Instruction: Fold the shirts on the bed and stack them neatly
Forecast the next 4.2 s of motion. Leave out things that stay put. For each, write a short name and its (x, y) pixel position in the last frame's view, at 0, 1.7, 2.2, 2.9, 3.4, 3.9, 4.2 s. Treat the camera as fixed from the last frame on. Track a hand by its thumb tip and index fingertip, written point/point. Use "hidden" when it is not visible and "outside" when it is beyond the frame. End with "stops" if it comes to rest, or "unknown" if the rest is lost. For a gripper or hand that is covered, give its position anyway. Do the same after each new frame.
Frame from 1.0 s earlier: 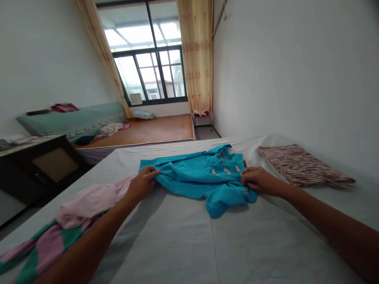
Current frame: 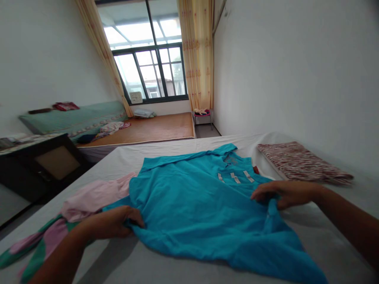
turquoise T-shirt: (201, 205) (200, 183) (201, 187) (201, 186) (202, 183) (200, 180) (200, 177)
left hand: (129, 235)/(143, 233) (131, 189)/(133, 189) (116, 190)/(120, 188) (151, 165)/(152, 164) (161, 162)/(162, 160) (156, 155)/(155, 155) (157, 153)/(156, 151)
right hand: (276, 211)/(258, 205) (252, 164)/(249, 163) (235, 155)/(232, 145) (237, 149)/(233, 148) (236, 142)/(235, 143) (228, 132)/(229, 136) (222, 142)/(220, 140)

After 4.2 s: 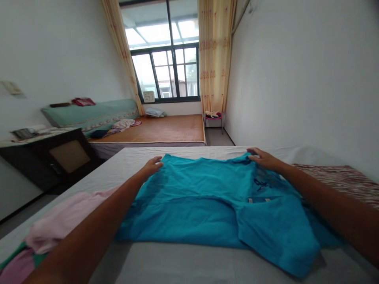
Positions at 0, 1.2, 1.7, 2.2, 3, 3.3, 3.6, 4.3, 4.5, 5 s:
turquoise T-shirt: (216, 200) (214, 206) (214, 199) (216, 199) (218, 206) (217, 202) (215, 202) (223, 212) (226, 212) (227, 213)
left hand: (165, 163)/(164, 159) (141, 211)/(142, 200) (147, 191)/(146, 179) (142, 197)/(147, 188) (149, 196)/(154, 190) (163, 206)/(169, 194) (163, 207)/(169, 194) (159, 183)/(163, 172) (159, 178)/(167, 171) (162, 169)/(164, 167)
right hand: (248, 158)/(244, 153) (319, 247)/(294, 226) unknown

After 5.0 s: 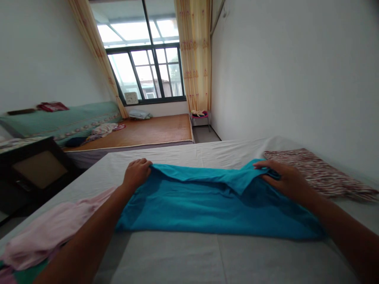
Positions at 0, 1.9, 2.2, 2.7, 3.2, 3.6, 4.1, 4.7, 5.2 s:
turquoise T-shirt: (210, 199) (213, 203) (212, 201) (204, 200) (218, 200) (218, 200) (221, 202) (215, 199) (216, 199)
left hand: (149, 169)/(152, 168) (143, 185)/(135, 191) (141, 183)/(140, 186) (133, 174)/(131, 176) (186, 183)/(183, 176) (187, 192)/(187, 181) (173, 228)/(184, 202) (158, 187)/(156, 183) (165, 189)/(165, 186)
right hand: (261, 176)/(254, 168) (260, 190)/(254, 190) (269, 167)/(264, 170) (260, 178)/(256, 181) (255, 189)/(253, 193) (258, 180)/(254, 183) (261, 179)/(257, 182) stops

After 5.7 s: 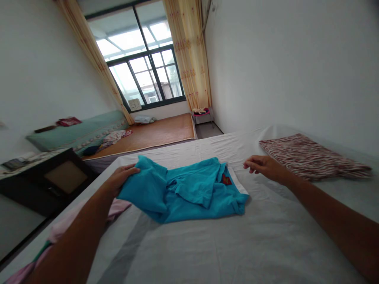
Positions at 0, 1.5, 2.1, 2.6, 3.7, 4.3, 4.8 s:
turquoise T-shirt: (187, 192) (202, 190) (204, 191) (205, 189) (274, 155) stops
left hand: (148, 170)/(150, 165) (187, 182)/(186, 172) (184, 180)/(185, 172) (184, 180)/(184, 172) (184, 181)/(185, 174) (182, 184)/(186, 177) (183, 185)/(186, 177)
right hand: (247, 164)/(246, 169) (205, 197)/(199, 180) (213, 173)/(211, 165) (213, 173)/(221, 157) (317, 125)/(313, 121) (192, 209)/(184, 197) unknown

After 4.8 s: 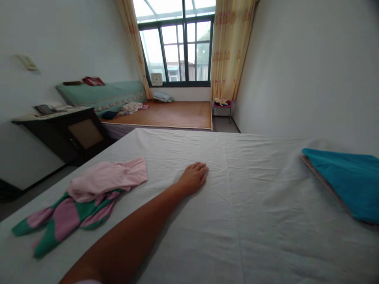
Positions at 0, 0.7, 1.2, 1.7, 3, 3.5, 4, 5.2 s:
light pink T-shirt: (108, 177) (102, 180) (200, 177) (211, 170) (213, 179) (213, 180) (216, 196) (213, 202)
left hand: (205, 177)/(209, 170) (141, 183)/(143, 177) (205, 157)/(205, 158) (189, 176)/(188, 176) (188, 150)/(186, 144) (186, 173)/(190, 167) (190, 237)/(199, 235) (170, 167)/(179, 158)

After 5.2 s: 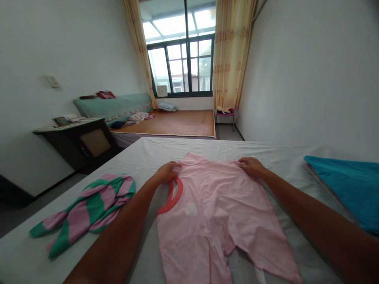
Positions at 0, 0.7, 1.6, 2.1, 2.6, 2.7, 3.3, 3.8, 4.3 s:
light pink T-shirt: (216, 209) (217, 201) (223, 207) (232, 217) (222, 189) (221, 189) (224, 188) (224, 189) (220, 186)
left hand: (174, 173)/(182, 165) (191, 175)/(193, 169) (174, 231)/(179, 227) (165, 253)/(176, 246) (185, 183)/(185, 183) (184, 183)/(184, 181) (180, 190)/(189, 187) (193, 176)/(198, 169) (186, 157)/(185, 158)
right hand: (240, 164)/(238, 161) (240, 193)/(233, 181) (287, 248)/(281, 242) outside/(298, 265) (270, 193)/(265, 194) (269, 195)/(263, 190) (272, 205)/(263, 192) (269, 200)/(261, 194) (253, 166)/(248, 160)

